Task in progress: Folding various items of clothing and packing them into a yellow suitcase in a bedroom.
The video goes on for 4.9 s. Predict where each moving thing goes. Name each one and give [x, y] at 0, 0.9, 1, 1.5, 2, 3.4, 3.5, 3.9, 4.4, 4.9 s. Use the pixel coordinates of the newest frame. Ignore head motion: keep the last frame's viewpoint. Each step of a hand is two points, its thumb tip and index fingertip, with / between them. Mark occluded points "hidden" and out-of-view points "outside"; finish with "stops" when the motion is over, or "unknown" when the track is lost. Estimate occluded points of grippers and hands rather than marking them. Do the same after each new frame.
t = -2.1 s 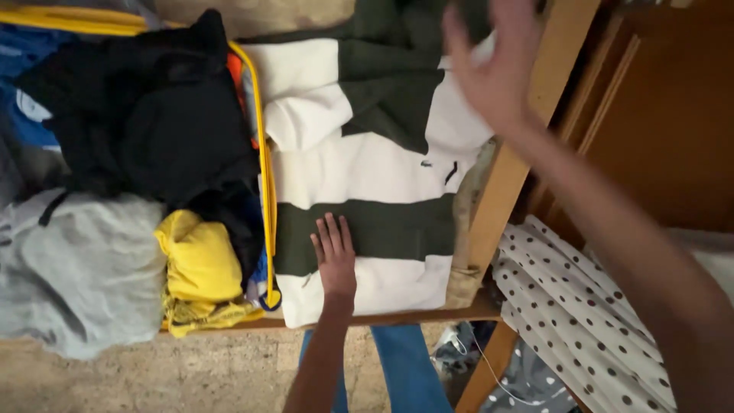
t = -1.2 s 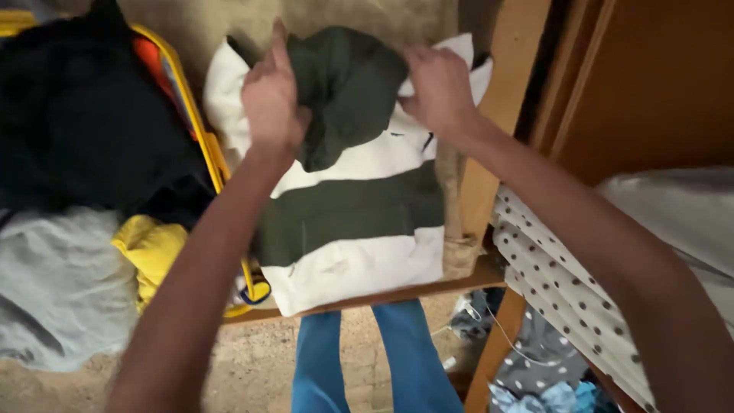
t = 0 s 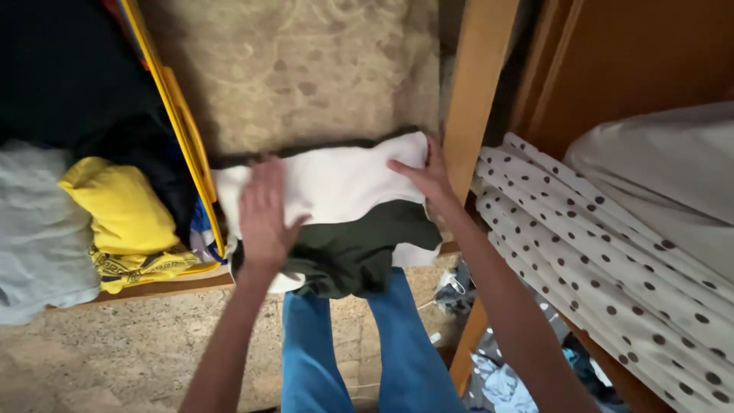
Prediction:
dark green and white striped hoodie: [333, 212] [329, 109] [327, 115] [325, 95] [308, 110] [311, 100] [319, 94] [318, 148] [339, 177] [336, 170]
left hand: [315, 219]/[278, 163] [304, 131]/[288, 78] [328, 190]/[322, 133] [293, 153]/[299, 111] [253, 86]/[255, 65] [268, 85]/outside [265, 92]/[230, 8] [255, 164]/[251, 118] [326, 212]/[303, 191] [320, 196]/[258, 143]
right hand: [390, 166]/[419, 136] [368, 216]/[369, 173] [361, 267]/[348, 223] [481, 147]/[513, 118] [371, 230]/[366, 185] [390, 77]/outside [385, 82]/outside [407, 167]/[421, 128] [405, 186]/[416, 161] [396, 170]/[417, 138]

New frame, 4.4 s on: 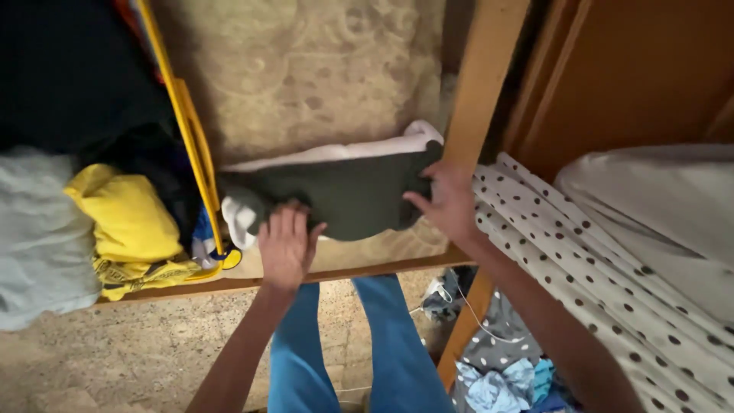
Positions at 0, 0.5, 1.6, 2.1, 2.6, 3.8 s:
dark green and white striped hoodie: [338, 193] [335, 185] [259, 201] [241, 223] [277, 213] outside
left hand: [325, 227]/[304, 206] [319, 211]/[262, 158] [235, 253]/[210, 221] [253, 233]/[223, 212] [269, 242]/[201, 228] outside
right hand: [402, 203]/[413, 180] [393, 186]/[413, 156] [241, 245]/[239, 209] [307, 251]/[308, 237] [324, 186]/[325, 175] [102, 388]/outside

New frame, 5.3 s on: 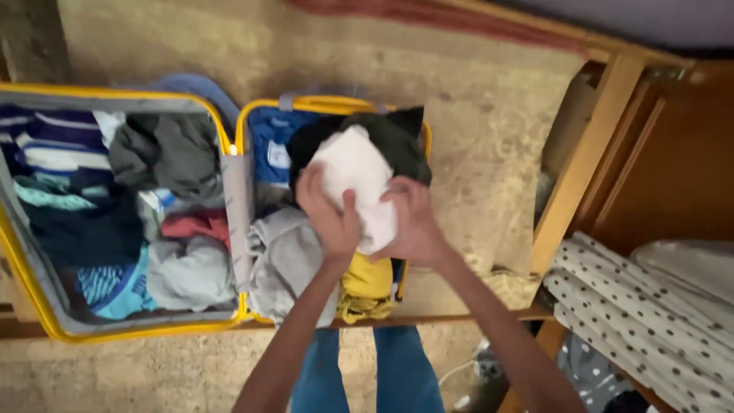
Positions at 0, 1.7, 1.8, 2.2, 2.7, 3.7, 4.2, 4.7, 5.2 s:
turquoise garment: hidden outside outside outside outside [594, 412] outside outside outside
left hand: [351, 191]/[320, 172] outside outside outside outside outside outside outside outside

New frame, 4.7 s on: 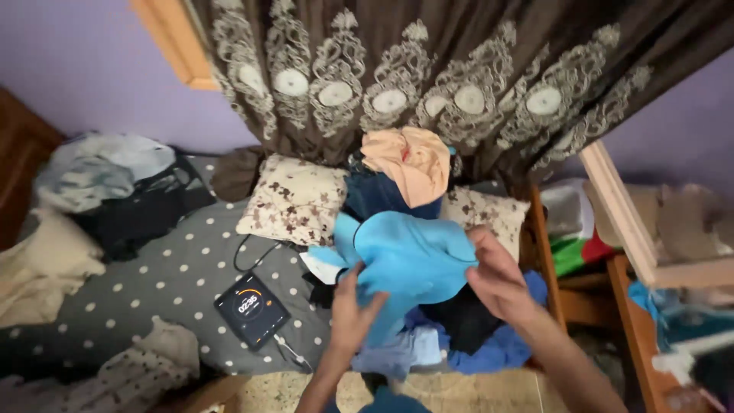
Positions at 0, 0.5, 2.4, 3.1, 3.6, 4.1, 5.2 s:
turquoise garment: [401, 262] [332, 242] [252, 270] stops
light blue pinstriped T-shirt: [399, 350] [399, 350] outside outside outside outside outside
left hand: [385, 293]/[356, 260] [288, 292]/[276, 292] outside outside outside unknown
right hand: [468, 271]/[463, 248] [435, 234]/[441, 186] outside outside outside unknown

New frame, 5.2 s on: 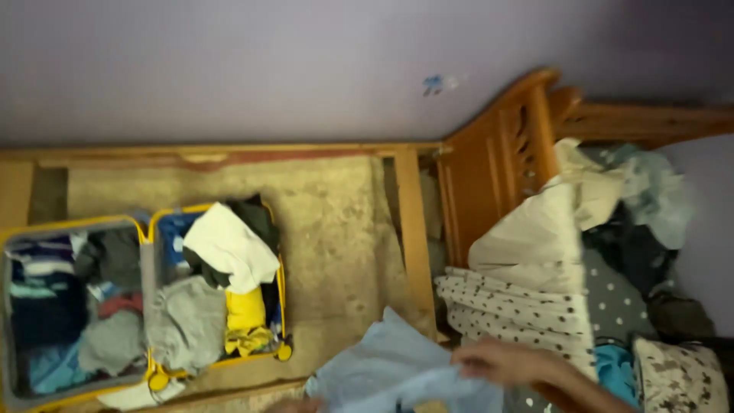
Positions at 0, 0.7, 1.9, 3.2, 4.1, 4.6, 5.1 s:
light blue pinstriped T-shirt: [396, 373] [348, 262] [323, 259] [337, 275] [343, 304] [345, 306] [336, 283]
left hand: [322, 411]/[322, 383] [318, 248]/[308, 229] [295, 265]/[286, 266] [309, 246]/[298, 235] [338, 344]/[341, 332] [330, 298]/[314, 280] [313, 286]/[313, 278]
right hand: [462, 372]/[459, 371] [391, 210]/[392, 208] [323, 268]/[321, 252] [329, 238]/[327, 213] [370, 333]/[364, 319] [350, 290]/[353, 266] [361, 285]/[359, 277]

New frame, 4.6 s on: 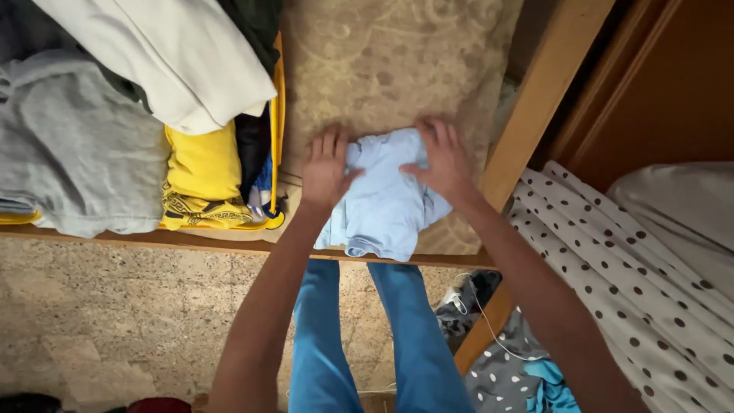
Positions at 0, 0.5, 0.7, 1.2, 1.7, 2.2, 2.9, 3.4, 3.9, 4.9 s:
light blue pinstriped T-shirt: [384, 193] [383, 158] [376, 166] [377, 168] [343, 160] [327, 164] [200, 333] outside outside outside
left hand: [363, 169]/[341, 126] [339, 151]/[343, 138] [340, 200]/[344, 192] [341, 179]/[299, 157] [340, 175]/[313, 169] [337, 178]/[323, 172] [210, 315]/[219, 295] outside outside [83, 287]/[63, 268]
right hand: [402, 165]/[422, 122] [429, 170]/[432, 156] [417, 211]/[422, 188] [424, 174]/[429, 172] [353, 190]/[369, 181] [341, 166]/[354, 152] [235, 309]/[254, 258] outside outside outside

